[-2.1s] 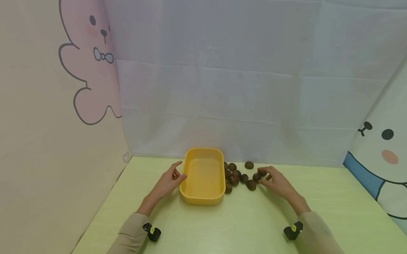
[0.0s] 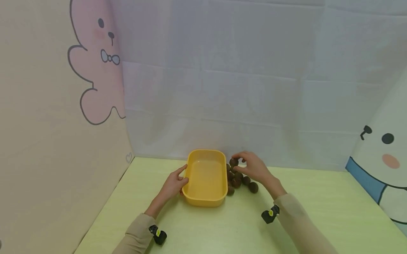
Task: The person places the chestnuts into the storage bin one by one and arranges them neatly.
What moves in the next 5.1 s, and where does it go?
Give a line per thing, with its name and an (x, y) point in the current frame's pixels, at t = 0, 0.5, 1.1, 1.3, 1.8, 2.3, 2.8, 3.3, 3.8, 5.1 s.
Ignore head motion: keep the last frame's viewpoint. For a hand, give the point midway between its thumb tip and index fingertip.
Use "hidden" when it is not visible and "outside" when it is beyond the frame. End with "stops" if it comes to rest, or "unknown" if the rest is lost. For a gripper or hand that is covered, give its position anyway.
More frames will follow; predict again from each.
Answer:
brown chestnut: (233, 162) (220, 160) (208, 160) (204, 158) (199, 157) (198, 163) (195, 166) stops
right hand: (232, 164) (218, 162) (207, 161) (203, 161) (197, 159) (196, 165) (195, 163) (210, 151) (227, 152) (258, 168)

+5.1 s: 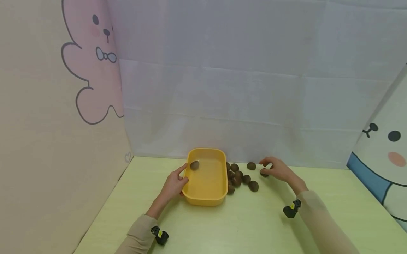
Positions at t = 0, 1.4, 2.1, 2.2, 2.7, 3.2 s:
brown chestnut: (265, 173) (255, 163) (235, 160) (232, 160) (217, 160) (206, 162)
right hand: (259, 167) (253, 165) (234, 162) (231, 162) (217, 161) (205, 164)

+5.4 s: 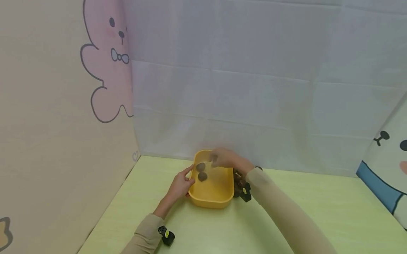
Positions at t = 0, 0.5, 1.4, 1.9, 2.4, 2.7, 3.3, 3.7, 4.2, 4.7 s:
brown chestnut: (259, 169) (259, 169) (259, 169) (259, 170) (258, 170) (258, 169) (252, 164) (241, 164) (221, 169) (205, 176)
right hand: (210, 164) (230, 162) (253, 165) (257, 168) (257, 170) (256, 170) (250, 165) (239, 165) (219, 172) (203, 179)

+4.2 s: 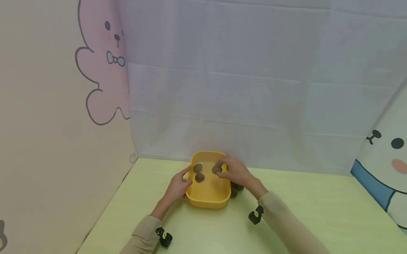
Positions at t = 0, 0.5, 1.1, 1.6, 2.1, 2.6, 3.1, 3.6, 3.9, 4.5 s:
brown chestnut: (217, 169) (201, 176) (197, 182) stops
right hand: (215, 172) (200, 179) (195, 185) (198, 180) (213, 173) (230, 174) (245, 180) (253, 185) (255, 188) (255, 190)

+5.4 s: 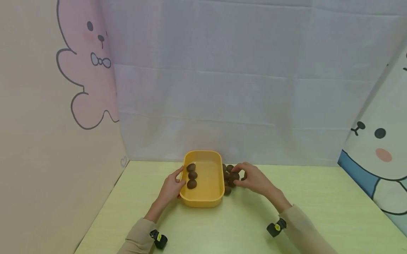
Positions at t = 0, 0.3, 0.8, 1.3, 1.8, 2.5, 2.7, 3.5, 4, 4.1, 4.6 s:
brown chestnut: (234, 177) (223, 176) (207, 177) (197, 184) (193, 189) (192, 192) stops
right hand: (232, 178) (220, 178) (205, 180) (195, 186) (191, 190) (201, 180) (210, 176) (238, 175) (243, 179) stops

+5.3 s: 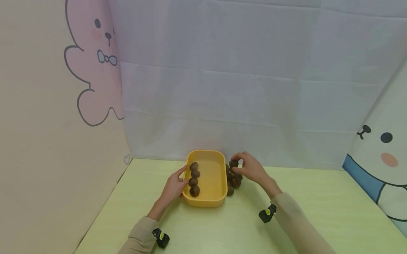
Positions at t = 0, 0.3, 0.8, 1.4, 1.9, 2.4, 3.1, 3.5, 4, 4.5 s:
brown chestnut: (233, 164) (226, 161) (215, 157) (206, 154) (204, 159) (204, 164) (207, 167) stops
right hand: (232, 165) (223, 162) (213, 158) (204, 155) (202, 163) (202, 166) (213, 153) (224, 156) (229, 163) (232, 168)

